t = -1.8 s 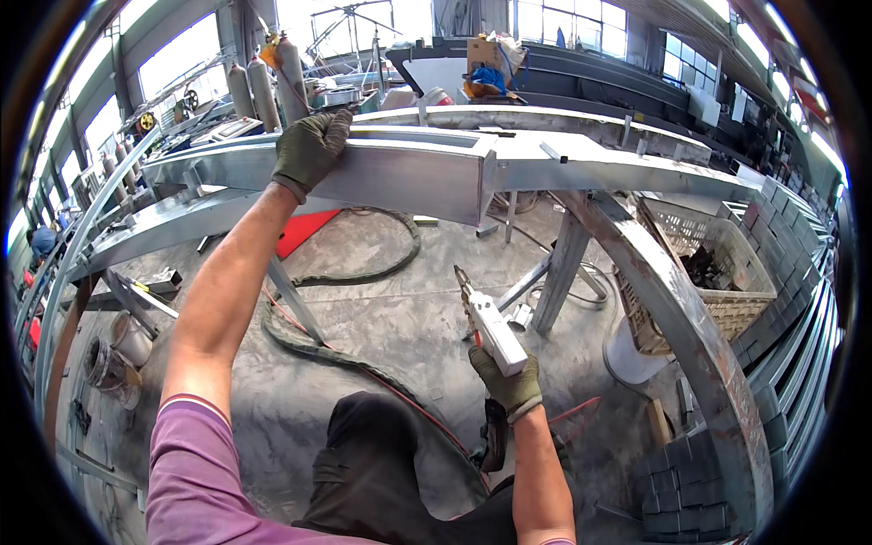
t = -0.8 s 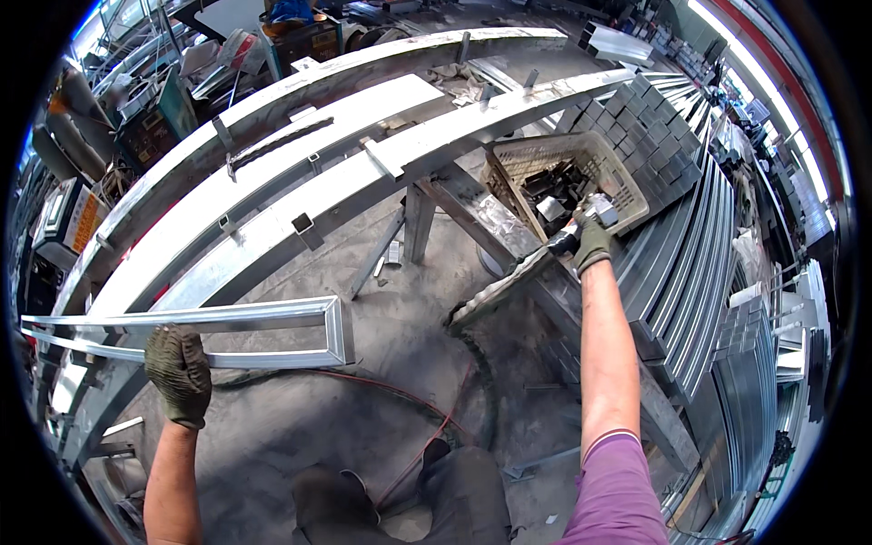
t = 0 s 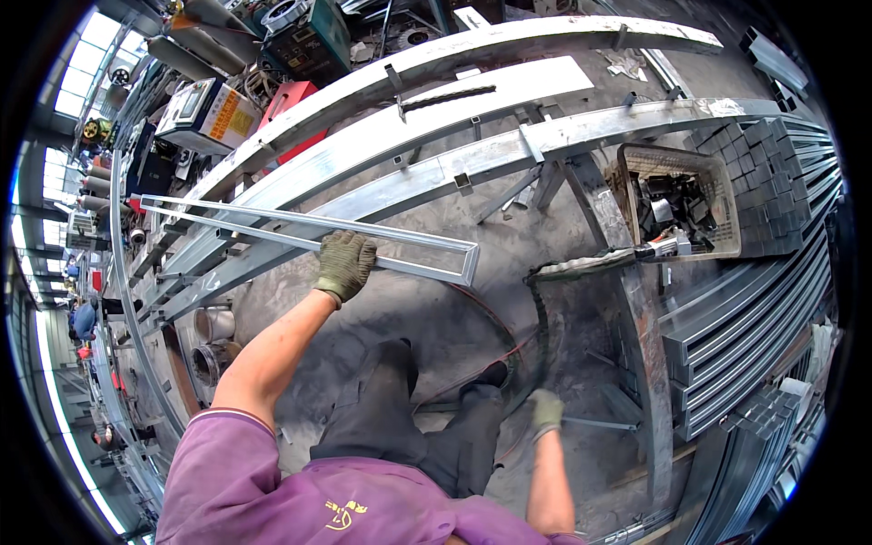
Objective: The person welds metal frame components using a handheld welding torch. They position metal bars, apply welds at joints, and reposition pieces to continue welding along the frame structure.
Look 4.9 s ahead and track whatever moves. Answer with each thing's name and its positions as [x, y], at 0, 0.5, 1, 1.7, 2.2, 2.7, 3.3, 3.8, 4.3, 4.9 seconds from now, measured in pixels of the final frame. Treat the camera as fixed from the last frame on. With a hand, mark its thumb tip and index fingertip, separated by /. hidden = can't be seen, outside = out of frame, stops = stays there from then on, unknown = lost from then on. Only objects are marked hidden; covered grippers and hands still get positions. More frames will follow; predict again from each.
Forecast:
long narrow welded metal frame: [320, 237] [306, 235] [249, 240] [358, 299] [375, 325] [436, 408] [529, 500] [611, 505] [667, 513] [682, 521]
left hand: [373, 251]/[366, 249] [373, 291]/[380, 255] [269, 250]/[271, 249] [287, 256]/[294, 232] [257, 225]/[255, 221] [323, 314]/[322, 304] [513, 530]/[517, 511] [618, 501]/[619, 484] [687, 515]/[690, 505] [700, 520]/[702, 514]
right hand: [532, 397]/[531, 397] [428, 343]/[425, 347] [342, 246]/[346, 259] [421, 342]/[421, 341] [407, 355]/[409, 354] [460, 442]/[448, 435] [548, 514]/[540, 509] [615, 522]/[610, 521] [668, 521]/[667, 518] [679, 532]/[676, 530]

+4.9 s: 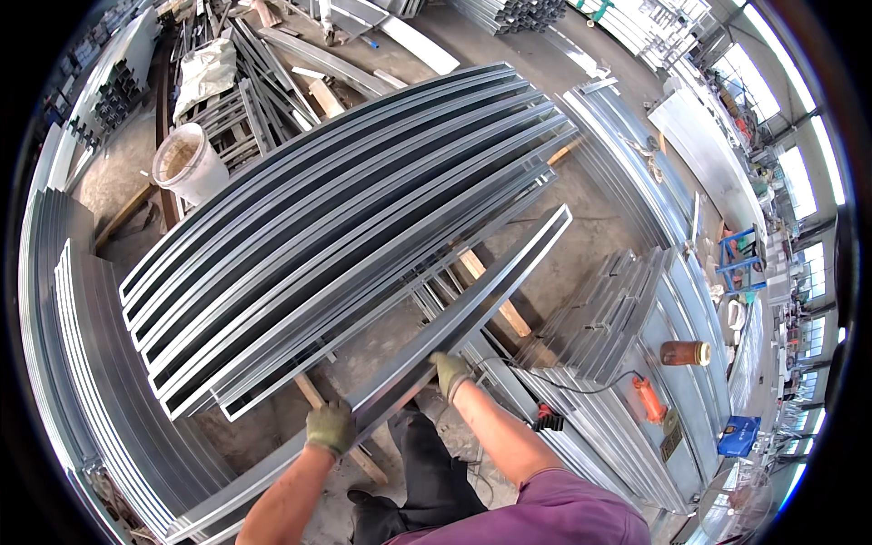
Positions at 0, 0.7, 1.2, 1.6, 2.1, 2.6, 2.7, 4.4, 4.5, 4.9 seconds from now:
long narrow welded metal frame: [395, 381] [412, 291] [373, 337] [350, 334] [329, 337] hidden hidden hidden hidden hidden
left hand: [351, 419]/[343, 411] [379, 318]/[371, 312] [332, 389]/[329, 399] [312, 361]/[318, 361] [342, 475]/[348, 475] [510, 537]/[514, 534] [514, 497]/[518, 490] [491, 459]/[486, 452] [493, 457]/[484, 450] [509, 447]/[502, 443]
right hand: [428, 355]/[428, 357] [446, 268]/[446, 270] [454, 257]/[453, 262] [429, 264]/[434, 274] [352, 332]/[364, 340] [327, 457]/[335, 451] [294, 472]/[299, 464] [342, 537]/[338, 534] [377, 544]/[370, 539] [497, 499]/[491, 494]

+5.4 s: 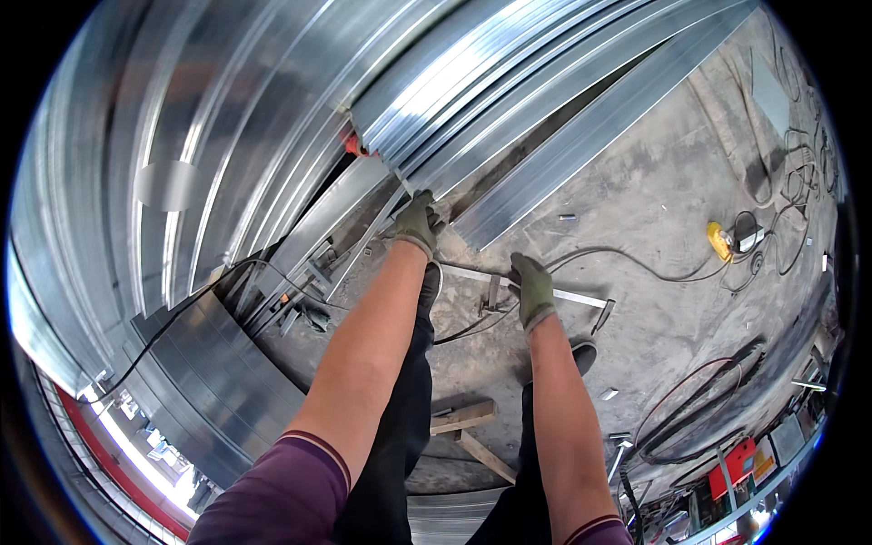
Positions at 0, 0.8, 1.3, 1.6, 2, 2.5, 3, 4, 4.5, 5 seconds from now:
long galvanized metal channel bar: [606, 123] [587, 127] [573, 117] [574, 123] [629, 132] [755, 205] hidden hidden hidden [754, 518]
long galvanized metal channel bar: hidden hidden [583, 141] [582, 132] [635, 140] [741, 203] [792, 349] [762, 468] [754, 495] hidden
left hand: [426, 192]/[427, 195] [425, 196]/[429, 200] [457, 225]/[454, 240] [467, 255]/[454, 267] [517, 213]/[489, 201] [613, 345]/[583, 351] [625, 504]/[611, 522] [776, 285]/[767, 308] [802, 393]/[790, 417] unknown
right hand: [514, 253]/[512, 254] [503, 219]/[500, 227] [511, 210]/[497, 218] [492, 198]/[488, 197] [504, 228]/[507, 232] [604, 391]/[606, 393] outside unknown

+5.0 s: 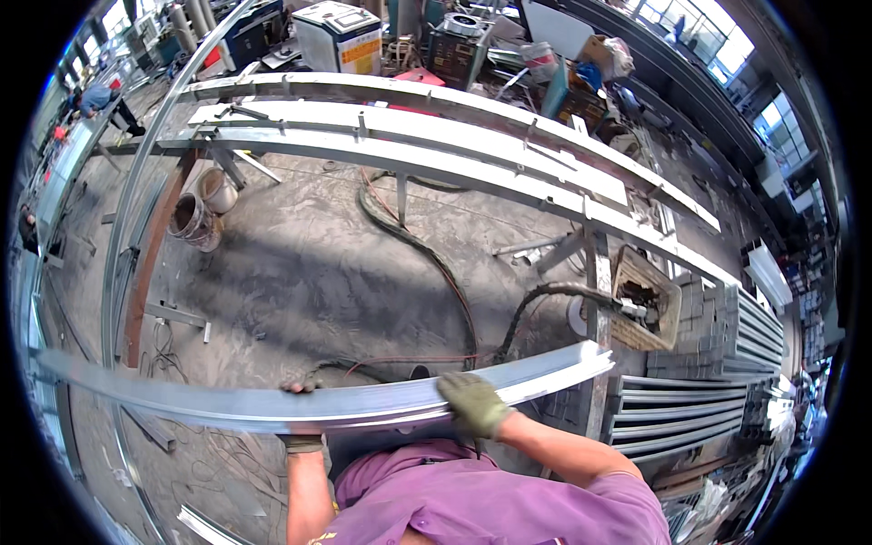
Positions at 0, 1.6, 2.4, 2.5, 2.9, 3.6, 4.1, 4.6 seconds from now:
long galvanized metal channel bar: [347, 401] [354, 186] [360, 170] [365, 169] [358, 156] [385, 207] [398, 218] [409, 222]
long galvanized metal channel bar: [347, 417] [339, 142] [333, 131] [333, 138] [312, 156] [346, 178] [359, 195] [363, 200]
left hand: [267, 397]/[286, 384] [326, 138]/[351, 134] [331, 121]/[344, 124] [330, 127]/[344, 135] [331, 150]/[340, 158] [316, 162]/[331, 170] [309, 163]/[326, 173] [311, 170]/[331, 179]
right hand: [455, 407]/[441, 383] [427, 161]/[429, 158] [421, 134]/[418, 143] [424, 133]/[420, 141] [428, 127]/[429, 143] [432, 164]/[427, 167] [413, 167]/[411, 169] [418, 168]/[415, 168]

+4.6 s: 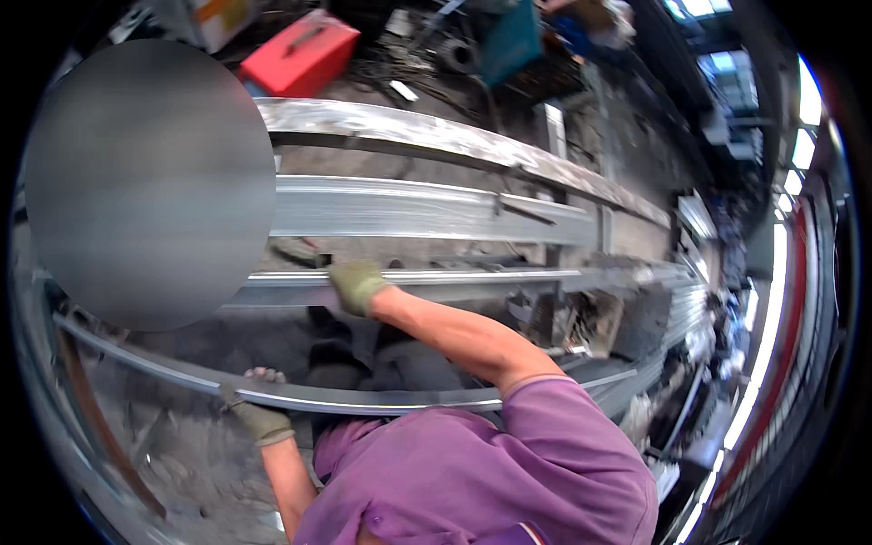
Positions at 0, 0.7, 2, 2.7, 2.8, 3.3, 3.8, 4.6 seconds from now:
long galvanized metal channel bar: [327, 283] [297, 269] [297, 269] [297, 269] [297, 269] [342, 271] [333, 260] [347, 236]
long galvanized metal channel bar: [307, 399] [218, 354] [329, 314] [347, 307] [350, 307] [373, 301] [447, 301] [472, 301]
left hand: [218, 382]/[247, 378] [238, 338]/[258, 346] [205, 296]/[208, 322] [241, 302]/[238, 328] [274, 303]/[265, 315] [476, 288]/[472, 260] [516, 280]/[511, 259] [515, 279]/[506, 263]
right hand: [341, 287]/[334, 279] [344, 335]/[340, 312] [423, 317]/[423, 304] [435, 310]/[433, 304] [431, 307]/[430, 303] [458, 298]/[454, 294] [474, 293]/[465, 285] [485, 304]/[476, 299]

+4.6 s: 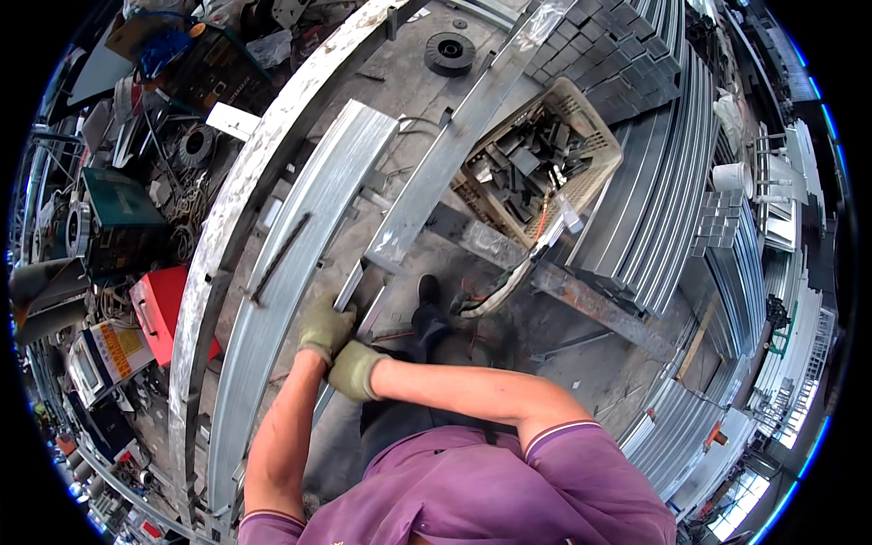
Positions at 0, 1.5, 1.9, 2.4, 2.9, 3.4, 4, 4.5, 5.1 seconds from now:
long galvanized metal channel bar: [279, 381] [303, 427] [304, 415] [324, 385] [312, 386] [305, 393] [307, 390] [301, 392] [313, 380]
long galvanized metal channel bar: [323, 402] [298, 445] [308, 442] [313, 423] [297, 438] [285, 448] [288, 441] [286, 445] [324, 405]
small metal end cap: hidden hidden [434, 247] [390, 261] [393, 263] [391, 270] stops
left hand: [354, 309]/[338, 297] [365, 315]/[349, 305] [376, 291]/[361, 291] [369, 309]/[352, 297] [362, 306]/[354, 295] [361, 314]/[352, 302] [364, 312]/[352, 300] [364, 302]/[349, 282] [387, 339]/[374, 324]
right hand: [342, 382]/[338, 379] [535, 193]/[532, 179] [459, 256]/[447, 230] [415, 264]/[386, 230] [387, 277]/[392, 257] [384, 280]/[393, 260] [398, 276]/[398, 263] [399, 270]/[400, 258] [410, 280]/[401, 268]

